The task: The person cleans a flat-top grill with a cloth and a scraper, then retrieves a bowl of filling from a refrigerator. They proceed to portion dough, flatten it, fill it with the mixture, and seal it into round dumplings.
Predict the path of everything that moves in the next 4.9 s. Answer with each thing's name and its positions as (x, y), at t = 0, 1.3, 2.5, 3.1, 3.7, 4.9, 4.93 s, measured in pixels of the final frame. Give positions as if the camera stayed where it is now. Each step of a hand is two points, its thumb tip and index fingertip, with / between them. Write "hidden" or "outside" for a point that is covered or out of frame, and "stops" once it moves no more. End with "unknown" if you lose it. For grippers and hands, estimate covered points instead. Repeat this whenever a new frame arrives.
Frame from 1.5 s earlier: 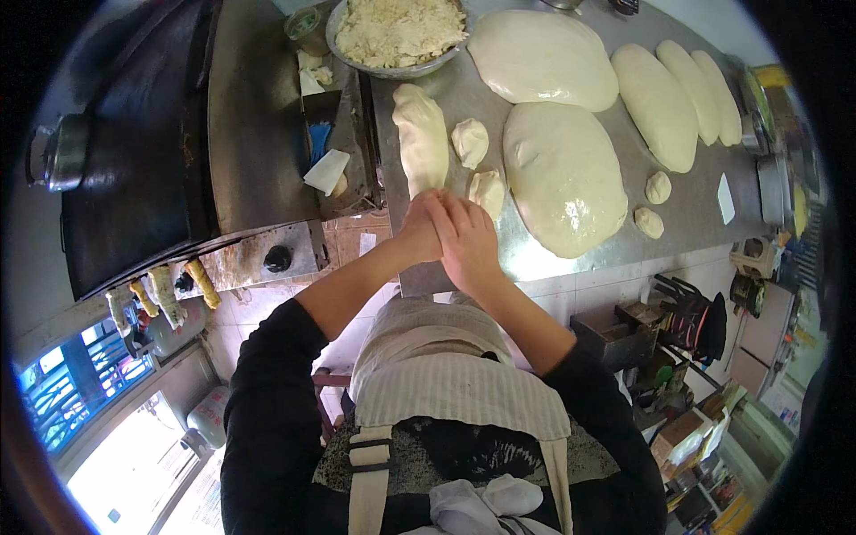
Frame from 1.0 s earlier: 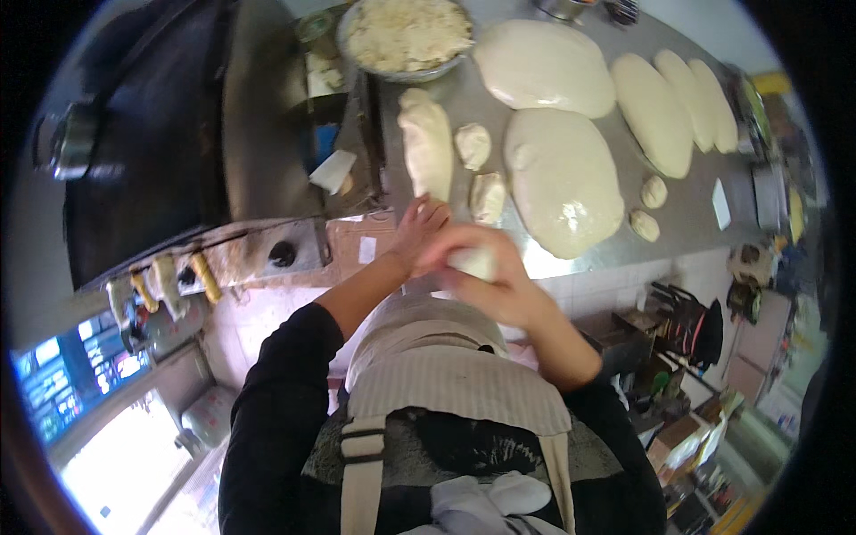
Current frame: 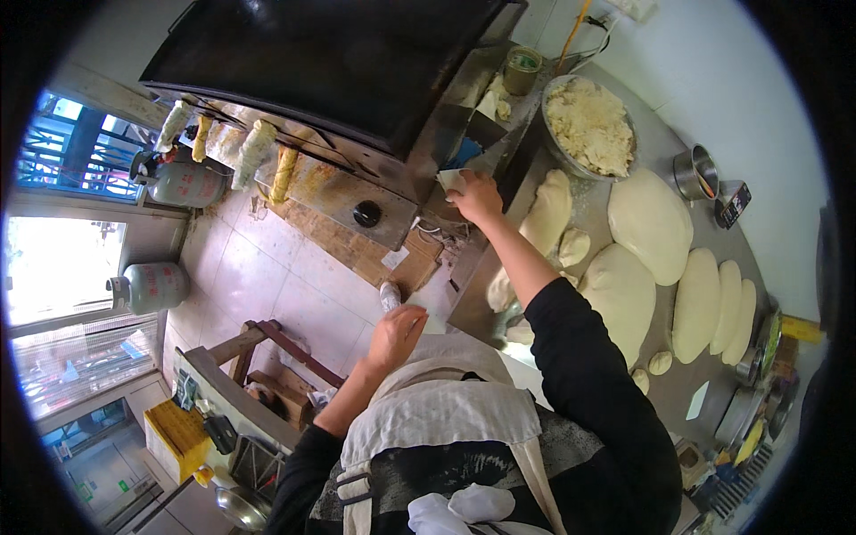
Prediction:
stained white wiping cloth: (451, 182) (457, 199) (714, 190) (714, 138) (704, 67) outside outside
left hand: (424, 322)/(424, 316) (351, 300)/(353, 296) (407, 294)/(405, 292) (404, 321)/(400, 322) (385, 317)/(383, 316) (300, 312)/(302, 313) (299, 312)/(301, 312)
right hand: (455, 190)/(465, 173) (464, 204)/(459, 198) (708, 197)/(709, 194) (688, 172)/(688, 167) (717, 83)/(710, 67) outside outside

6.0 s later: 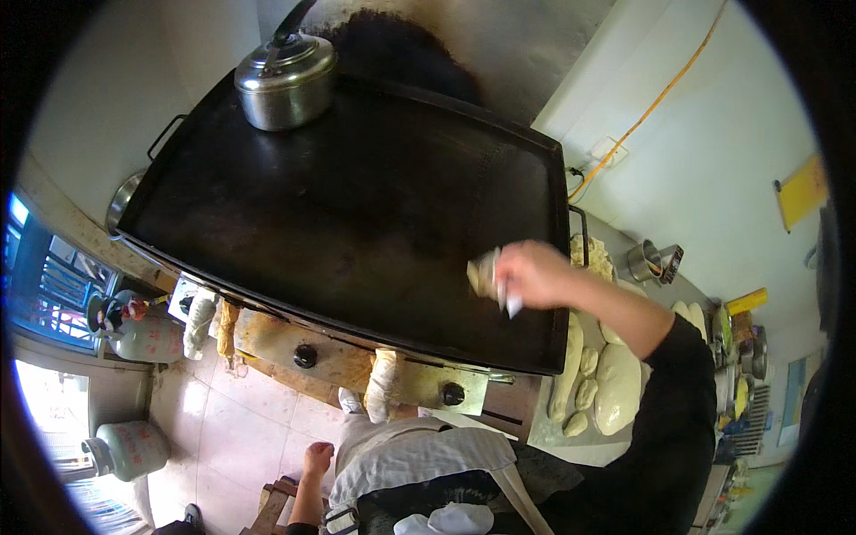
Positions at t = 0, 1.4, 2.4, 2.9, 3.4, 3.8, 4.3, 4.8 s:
stained white wiping cloth: (490, 278) (475, 311) (474, 311) (470, 308) (427, 202) (415, 144) (413, 121) (361, 118)
left hand: (330, 450)/(331, 449) (358, 487)/(358, 487) (362, 491)/(362, 492) (357, 484)/(358, 484) (343, 487)/(346, 487) (331, 481)/(334, 482) (299, 451)/(302, 449) (293, 475)/(295, 475)
right hand: (510, 286)/(510, 283) (492, 317)/(486, 314) (491, 314)/(485, 310) (484, 309)/(480, 305) (446, 204)/(443, 203) (425, 154)/(426, 152) (410, 126)/(412, 128) (356, 129)/(362, 129)

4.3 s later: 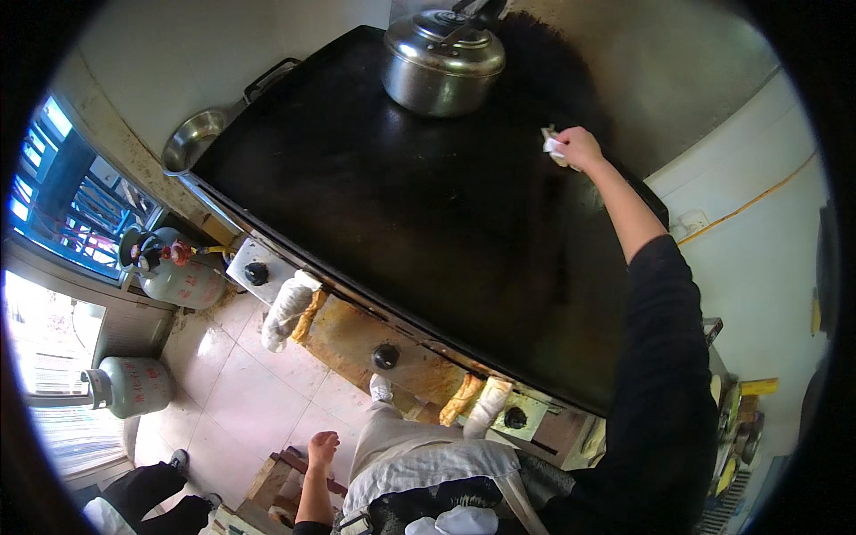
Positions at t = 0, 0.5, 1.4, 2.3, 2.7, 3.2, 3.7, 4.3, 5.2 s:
stained white wiping cloth: (554, 147) (508, 128) (393, 243) (485, 272) (462, 266) (482, 148) (410, 168) (391, 142) (350, 105)
steel kettle with black handle: (441, 64) (441, 64) (441, 64) (405, 71) (339, 71) (340, 61) (355, 56) (380, 44) (378, 42)
left hand: (333, 437)/(335, 436) (320, 461)/(322, 460) (427, 12)/(434, 13) outside outside outside outside outside (149, 184)/(153, 183)
right hand: (550, 152)/(550, 154) (500, 138)/(505, 140) (417, 265)/(403, 262) (501, 299)/(493, 296) (474, 291)/(463, 281) (490, 161)/(487, 156) (424, 182)/(420, 182) (407, 158)/(405, 161) (347, 114)/(348, 119)

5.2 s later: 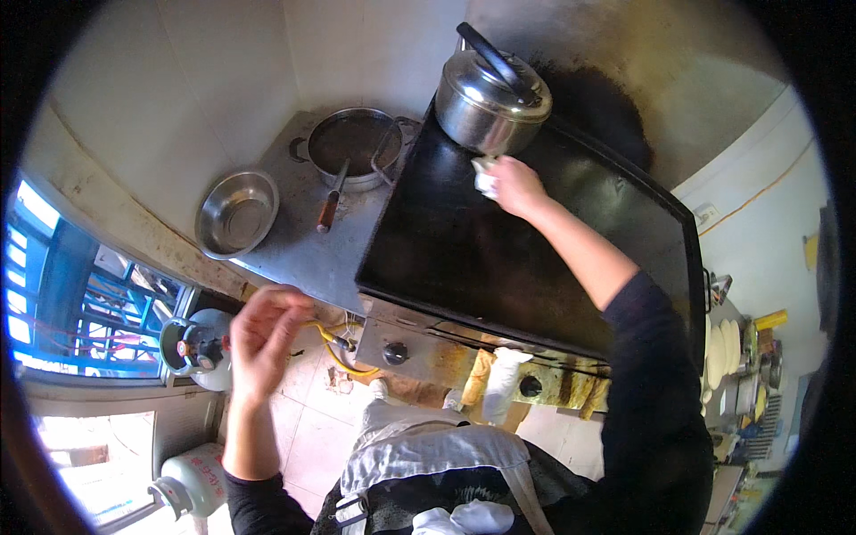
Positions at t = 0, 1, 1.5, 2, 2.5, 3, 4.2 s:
stained white wiping cloth: (486, 175) (424, 195) (534, 310) (414, 218) (582, 321) (575, 274) (576, 221)
left hand: (300, 312)/(303, 308) (340, 399)/(344, 396) (363, 422)/(366, 419) (368, 415)/(370, 411) (366, 400)/(369, 396) stops
right hand: (485, 185)/(485, 189) (428, 200)/(423, 203) (551, 321)/(553, 329) (436, 229)/(424, 226) (595, 329)/(587, 328) (583, 268)/(582, 265) (572, 228)/(580, 225)

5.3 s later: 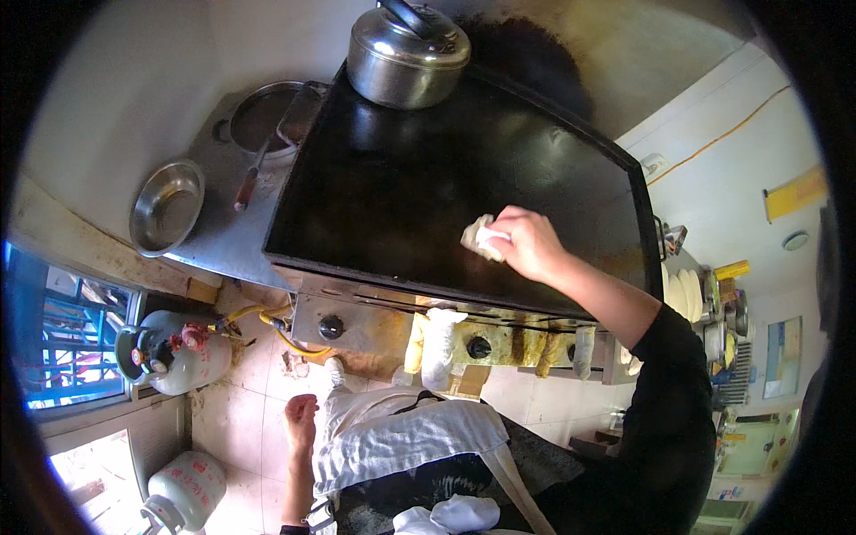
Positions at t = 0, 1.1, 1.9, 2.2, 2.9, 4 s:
stained white wiping cloth: (483, 238) (432, 245) (378, 188) (490, 248) (520, 228) (635, 305)
left hand: (314, 400)/(316, 398) (312, 375)/(315, 374) (295, 403)/(298, 401) (332, 398)/(334, 394) (395, 415)/(395, 413) (518, 426)/(514, 422)
right hand: (499, 237)/(496, 229) (443, 245)/(434, 231) (389, 193)/(375, 188) (504, 259)/(492, 252) (523, 227)/(525, 220) (641, 306)/(639, 307)

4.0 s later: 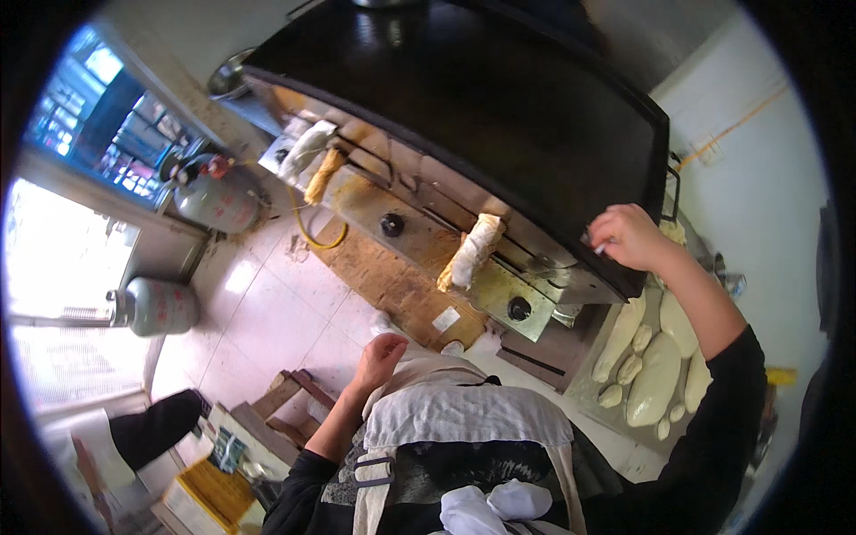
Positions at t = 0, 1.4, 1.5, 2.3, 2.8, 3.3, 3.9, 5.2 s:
stained white wiping cloth: (593, 241) (624, 398) (626, 396) (580, 389) (515, 355) (437, 348) (452, 358) (451, 374)
scraper with blue handle: hidden (592, 263) (598, 272) (289, 62) (302, 51) (346, 35) (330, 38) (474, 88)
left hand: (401, 346)/(402, 342) (583, 293)/(581, 274) (587, 302)/(586, 282) (267, 64)/(265, 72) (288, 48)/(274, 56) (337, 22)/(322, 17) (322, 26)/(303, 26) (468, 63)/(479, 53)
right hand: (603, 248)/(599, 247) (625, 405)/(629, 390) (626, 406)/(628, 390) (586, 400)/(591, 385) (519, 368)/(528, 356) (447, 360)/(453, 353) (454, 372)/(456, 364) (452, 389)/(459, 381)

